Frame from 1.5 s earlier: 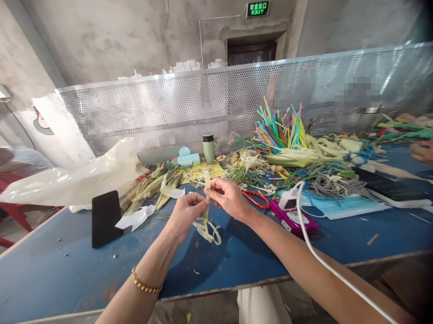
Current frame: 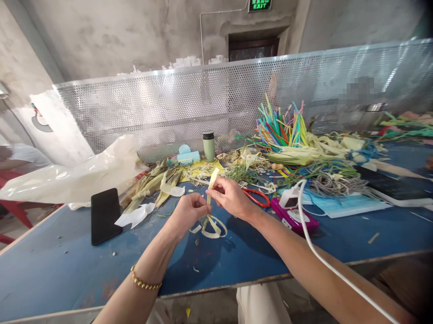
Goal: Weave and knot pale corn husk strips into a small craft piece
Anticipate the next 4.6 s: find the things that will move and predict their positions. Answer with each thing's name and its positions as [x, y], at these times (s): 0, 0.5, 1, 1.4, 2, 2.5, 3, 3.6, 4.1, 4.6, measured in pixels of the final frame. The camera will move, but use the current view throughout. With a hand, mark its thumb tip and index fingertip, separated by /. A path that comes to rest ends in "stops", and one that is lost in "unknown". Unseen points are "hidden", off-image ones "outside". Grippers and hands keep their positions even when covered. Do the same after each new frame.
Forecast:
pale knotted corn husk strip: [208, 211] [211, 211] [200, 203] [196, 200] [198, 200] [198, 200] [207, 204] stops
left hand: [216, 207]/[208, 210] [217, 214]/[211, 224] [207, 196]/[207, 199] [199, 188]/[200, 189] [202, 194]/[201, 193] [208, 198]/[209, 195] [218, 212]/[222, 213] [213, 206]/[216, 207] [218, 206]/[217, 212] [216, 199]/[213, 203]
right hand: [206, 192]/[212, 194] [206, 190]/[208, 196] [220, 172]/[220, 174] [195, 210]/[199, 215] [197, 203]/[201, 213] [202, 196]/[205, 205] [202, 196]/[206, 199] [208, 191]/[209, 193] stops

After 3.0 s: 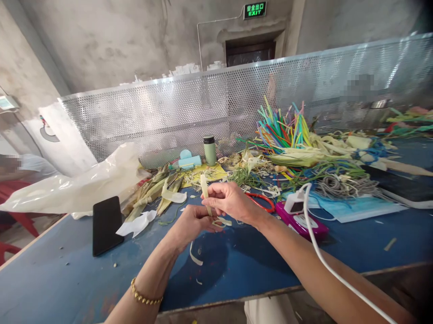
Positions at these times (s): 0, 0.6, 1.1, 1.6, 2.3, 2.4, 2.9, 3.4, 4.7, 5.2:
pale knotted corn husk strip: [208, 212] [213, 214] [213, 212] [211, 212] [206, 211] [209, 211] [210, 210] [203, 205] stops
left hand: [220, 219]/[224, 220] [215, 213]/[218, 214] [220, 213]/[219, 219] [217, 205]/[215, 210] [213, 205]/[211, 209] [215, 205]/[214, 210] [213, 208]/[212, 211] [204, 201]/[207, 203] [206, 200]/[207, 205] [205, 201]/[201, 202]
right hand: [202, 203]/[207, 206] [209, 198]/[210, 200] [210, 199]/[212, 200] [212, 200]/[211, 201] [215, 198]/[216, 200] [215, 197]/[215, 199] [215, 194]/[216, 197] [215, 202]/[211, 203] [215, 207]/[210, 213] [222, 199]/[211, 203]

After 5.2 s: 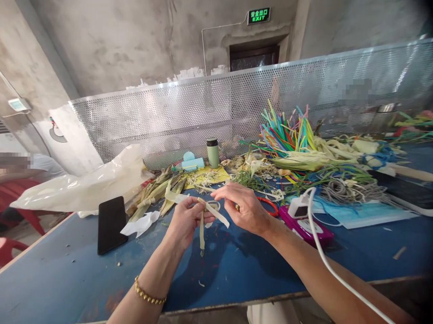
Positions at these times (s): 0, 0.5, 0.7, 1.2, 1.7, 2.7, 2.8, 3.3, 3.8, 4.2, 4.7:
pale knotted corn husk strip: [205, 208] [202, 213] [199, 213] [208, 208] [211, 203] [202, 214] [203, 214] [203, 216] [204, 216] [213, 207] [219, 211]
left hand: [208, 203]/[204, 204] [208, 203]/[201, 203] [208, 204]/[201, 204] [211, 205]/[203, 204] [211, 205]/[205, 206] [209, 203]/[203, 204] [210, 203]/[204, 204] [211, 205]/[204, 206] [211, 205]/[205, 206] [212, 204]/[206, 205] [217, 206]/[210, 207]
right hand: [226, 202]/[214, 205] [205, 220]/[205, 222] [204, 220]/[201, 221] [212, 204]/[212, 206] [212, 201]/[210, 200] [208, 212]/[207, 215] [208, 212]/[207, 214] [208, 213]/[209, 218] [209, 213]/[213, 220] [212, 204]/[212, 210] [215, 202]/[217, 206]

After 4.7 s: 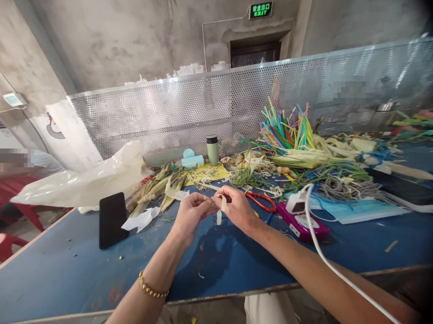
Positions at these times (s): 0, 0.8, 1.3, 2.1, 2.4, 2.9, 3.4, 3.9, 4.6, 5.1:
pale knotted corn husk strip: [219, 206] [215, 212] [210, 208] [208, 206] [211, 212] [211, 213] [209, 208] [211, 214] stops
left hand: [217, 201]/[210, 203] [215, 203]/[208, 204] [209, 202]/[203, 201] [210, 203]/[204, 203] [213, 209]/[211, 206] [213, 210]/[213, 209] [209, 204]/[206, 201] [212, 206]/[210, 203] [211, 207]/[209, 202] [218, 211]/[214, 200]
right hand: [214, 198]/[217, 202] [214, 198]/[216, 205] [213, 198]/[211, 204] [227, 201]/[210, 190] [219, 201]/[214, 202] [219, 198]/[218, 204] [239, 181]/[230, 181] [214, 203]/[214, 209] stops

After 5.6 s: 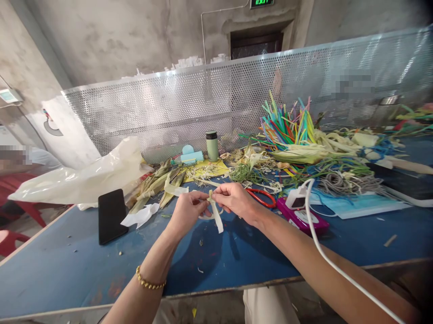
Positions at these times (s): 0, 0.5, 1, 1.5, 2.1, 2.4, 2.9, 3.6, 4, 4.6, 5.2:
pale knotted corn husk strip: [213, 206] [215, 206] [213, 206] [212, 206] [212, 209] [211, 209] [208, 207] [206, 202] [207, 204] [202, 200] [198, 198]
left hand: [211, 202]/[214, 202] [213, 202]/[214, 203] [214, 203]/[216, 205] [215, 204]/[215, 205] [217, 204]/[215, 207] [218, 204]/[213, 207] [214, 200]/[211, 206] [208, 195]/[208, 202] [212, 199]/[212, 203] [207, 193]/[204, 202] [202, 189]/[200, 198]
right hand: [211, 196]/[213, 201] [212, 196]/[218, 202] [209, 195]/[213, 200] [210, 197]/[212, 199] [212, 200]/[212, 200] [214, 201]/[212, 201] [214, 198]/[211, 201] [219, 198]/[210, 195] [218, 203]/[211, 206] [214, 196]/[212, 201] [211, 197]/[208, 200]

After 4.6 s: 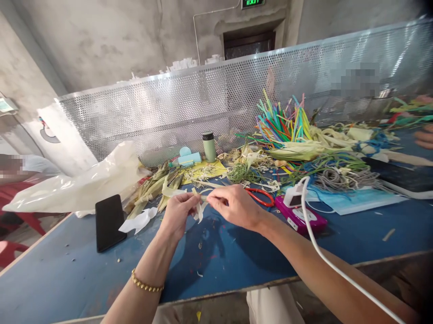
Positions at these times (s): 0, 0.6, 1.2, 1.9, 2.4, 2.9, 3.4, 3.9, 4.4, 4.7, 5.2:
left hand: [203, 195]/[201, 204] [198, 191]/[197, 200] [199, 191]/[198, 200] [195, 190]/[196, 199] [198, 192]/[199, 201] [204, 195]/[204, 202] [204, 194]/[204, 201] [206, 196]/[206, 205] [209, 200]/[207, 211] [212, 203]/[209, 212] [205, 204]/[201, 212]
right hand: [211, 197]/[209, 202] [208, 199]/[205, 202] [206, 203]/[207, 204] [211, 201]/[214, 209] [209, 207]/[196, 206] [209, 196]/[200, 193] [206, 199]/[201, 201] [209, 195]/[208, 197] [209, 197]/[210, 202] [207, 198]/[212, 202] [210, 203]/[211, 207]

